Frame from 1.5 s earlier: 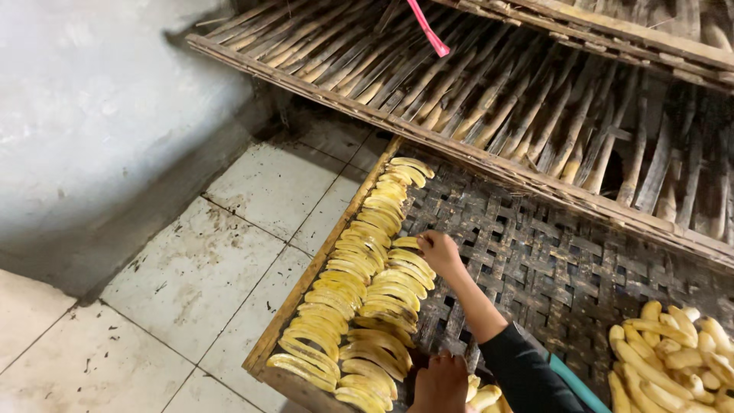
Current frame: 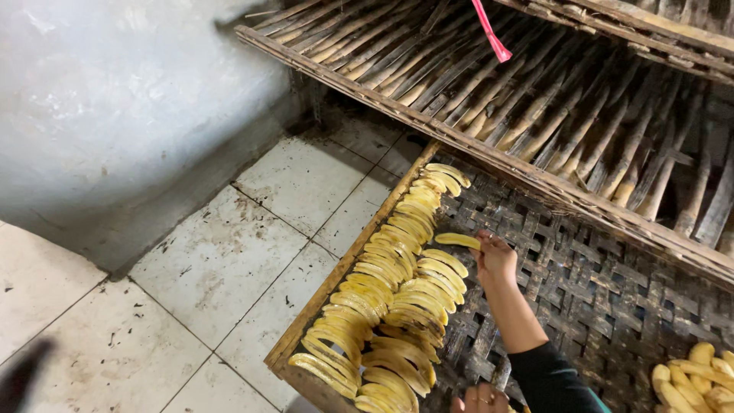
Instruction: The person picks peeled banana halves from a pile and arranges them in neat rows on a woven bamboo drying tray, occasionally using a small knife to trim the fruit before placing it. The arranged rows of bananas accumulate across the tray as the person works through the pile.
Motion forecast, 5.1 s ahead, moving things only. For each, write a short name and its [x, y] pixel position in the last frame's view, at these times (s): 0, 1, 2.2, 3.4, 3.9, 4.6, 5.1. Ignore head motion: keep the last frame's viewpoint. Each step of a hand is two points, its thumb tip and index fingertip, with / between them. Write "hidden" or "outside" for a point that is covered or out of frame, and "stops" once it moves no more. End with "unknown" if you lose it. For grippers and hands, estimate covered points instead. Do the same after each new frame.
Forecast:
peeled banana half: [458, 240] [448, 285] [450, 231] [456, 236] stops
peeled banana half: hidden hidden hidden hidden hidden outside [495, 313]
left hand: [505, 383]/[486, 352] [436, 282]/[427, 275] [506, 381]/[505, 372] [501, 378]/[496, 381] [512, 393]/[501, 396] outside/[504, 406] [479, 316]/[472, 305]
right hand: [482, 229]/[477, 226] [467, 281]/[454, 284] [462, 234]/[465, 221] [469, 210]/[466, 208] [467, 218]/[466, 214] outside [493, 321]/[492, 302]

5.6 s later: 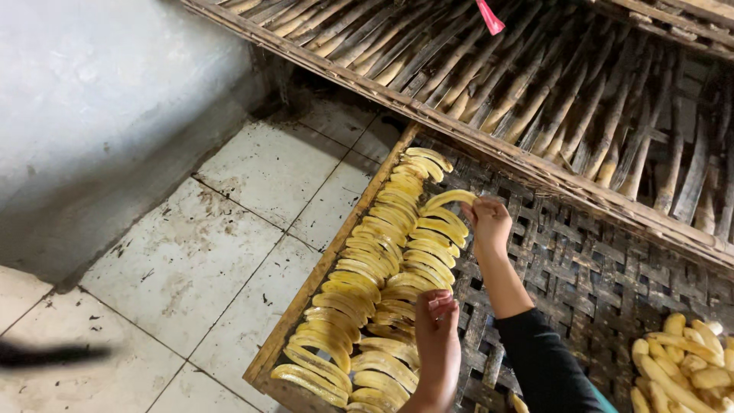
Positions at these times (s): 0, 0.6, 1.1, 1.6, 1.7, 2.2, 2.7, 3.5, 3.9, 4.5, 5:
peeled banana half: hidden hidden [522, 412] [472, 218] [449, 184] [431, 145] stops
peeled banana half: hidden hidden hidden hidden hidden hidden [486, 336] [461, 208] [447, 190] stops
peeled banana half: hidden hidden hidden hidden hidden hidden hidden [426, 291] [429, 290] [429, 257] [449, 185]
left hand: [454, 305]/[447, 297] [499, 362]/[481, 349] outside/[491, 403] outside [519, 411]/[504, 405] [515, 376]/[508, 371] [499, 326]/[492, 314] [413, 284]/[405, 274] [414, 283]/[414, 274] [414, 278]/[396, 268] [432, 285]/[417, 273]
right hand: [476, 196]/[476, 194] [487, 221]/[486, 216] outside [490, 211]/[487, 211] [466, 182]/[463, 180] [448, 140]/[451, 138] [452, 150]/[459, 141] [454, 216]/[456, 209] [452, 197]/[454, 188] [448, 257]/[438, 252] [472, 187]/[470, 178]

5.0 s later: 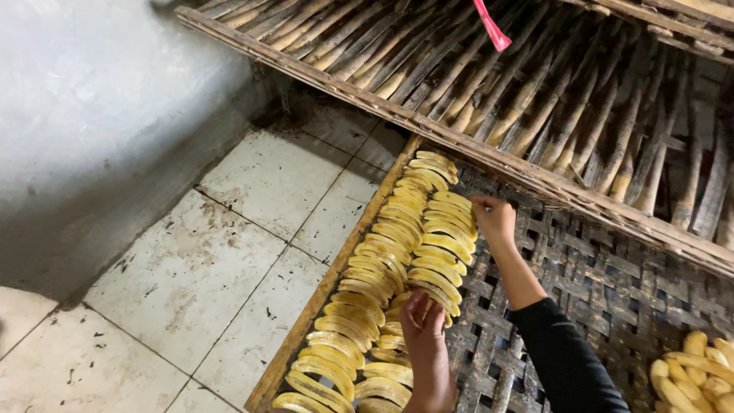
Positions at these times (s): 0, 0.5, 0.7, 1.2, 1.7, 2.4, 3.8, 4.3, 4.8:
peeled banana half: hidden hidden outside [499, 331] [457, 183] [466, 191] stops
peeled banana half: hidden hidden hidden [472, 347] [456, 327] [430, 310] [474, 184] [466, 181] [473, 183]
left hand: [438, 306]/[422, 292] [460, 325]/[450, 316] [466, 330]/[459, 323] [468, 314]/[472, 319] [451, 308]/[459, 313] [423, 301]/[429, 282] [452, 306]/[443, 289] [453, 306]/[446, 292] [448, 310]/[445, 297]
right hand: [478, 200]/[476, 191] outside outside/[529, 403] [485, 313]/[478, 301] [461, 185]/[450, 178] [455, 317]/[440, 308] [487, 193]/[488, 186] [468, 208]/[450, 181] [585, 306]/[604, 305]

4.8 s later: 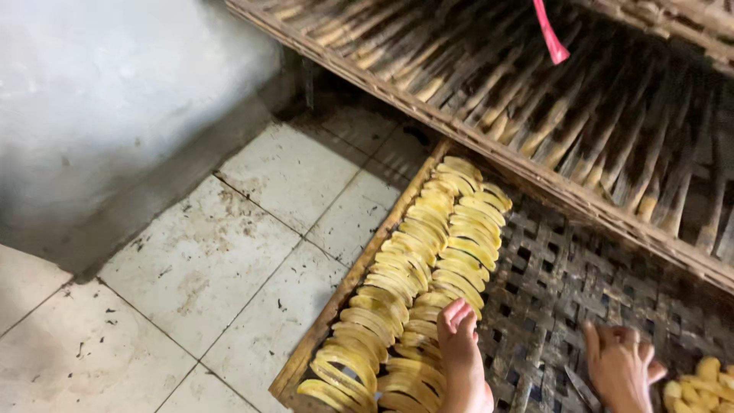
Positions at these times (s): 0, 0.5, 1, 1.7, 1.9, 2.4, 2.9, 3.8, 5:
small knife with teal handle: [583, 390] [583, 390] [583, 390] [580, 389] [584, 401] outside outside outside outside
left hand: [469, 314]/[465, 301] [470, 321]/[464, 307] [469, 343]/[463, 328] [499, 355]/[498, 346] [521, 364]/[516, 352] outside outside outside outside
right hand: [600, 322]/[619, 322] [578, 316]/[589, 317] [603, 324]/[610, 319] outside outside outside outside outside outside

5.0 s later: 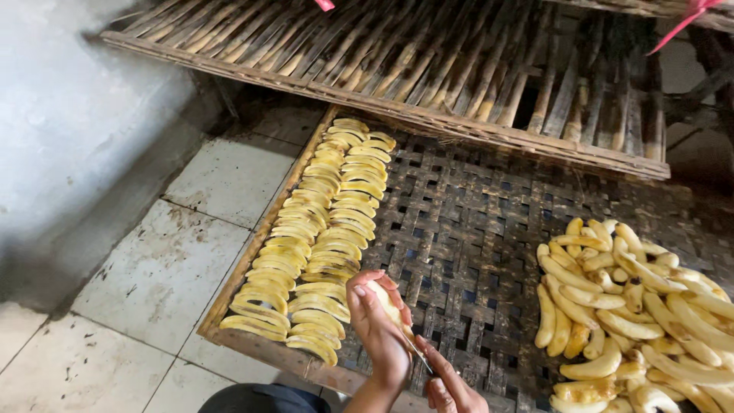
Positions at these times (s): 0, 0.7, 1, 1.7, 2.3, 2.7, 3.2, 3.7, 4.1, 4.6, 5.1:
small knife with teal handle: [422, 358] [409, 345] [408, 337] [413, 314] [567, 282] [563, 296] [433, 341] [418, 351] [407, 353] [432, 335] [462, 313]
whole peeled banana: [388, 307] [396, 320] [402, 322] [418, 333] [409, 313] [400, 315] stops
whole peeled banana: hidden hidden hidden hidden hidden [559, 286] [377, 305] [368, 315] [362, 309] [378, 317] [392, 312]
left hand: [358, 289]/[378, 276] [362, 287]/[382, 281] [376, 286]/[394, 282] [405, 296]/[420, 292] [426, 298]/[420, 281] [441, 305]/[439, 299] [356, 276]/[371, 279] [341, 277]/[360, 284] [346, 276]/[362, 287] [369, 286]/[386, 296] [378, 294]/[402, 278]
right hand: [435, 378]/[427, 345] [430, 367]/[430, 335] [431, 359]/[430, 322] [439, 340]/[433, 301] [555, 294]/[574, 281] [546, 304]/[549, 288] [417, 348]/[421, 308] [427, 356]/[422, 328] [417, 354]/[411, 324] [412, 333]/[405, 300] [415, 303]/[408, 269]

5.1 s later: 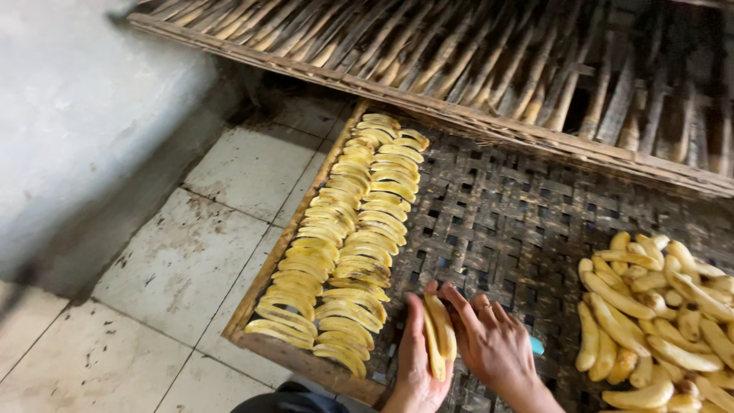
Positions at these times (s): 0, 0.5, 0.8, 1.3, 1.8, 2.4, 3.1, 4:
small knife with teal handle: [505, 333] [621, 295] [617, 293] [577, 296] [464, 332] [449, 372] [451, 343] [599, 299]
whole peeled banana: [438, 334] [430, 286] [447, 339] [427, 290] stops
whole peeled banana: hidden hidden hidden [542, 296] [430, 330] [419, 325] [438, 340] [449, 319]
left hand: [412, 306]/[437, 288] [462, 305]/[439, 276] [427, 292]/[426, 275] [464, 305]/[463, 292] [396, 285]/[419, 267] [387, 282]/[402, 293] [417, 290]/[429, 304] [456, 298]/[447, 274]
right hand: [453, 318]/[447, 282] [609, 302]/[617, 285] [616, 309]/[613, 285] [560, 300]/[565, 281] [456, 343]/[443, 350] [467, 376]/[455, 343] [458, 350]/[454, 319] [582, 310]/[617, 306]

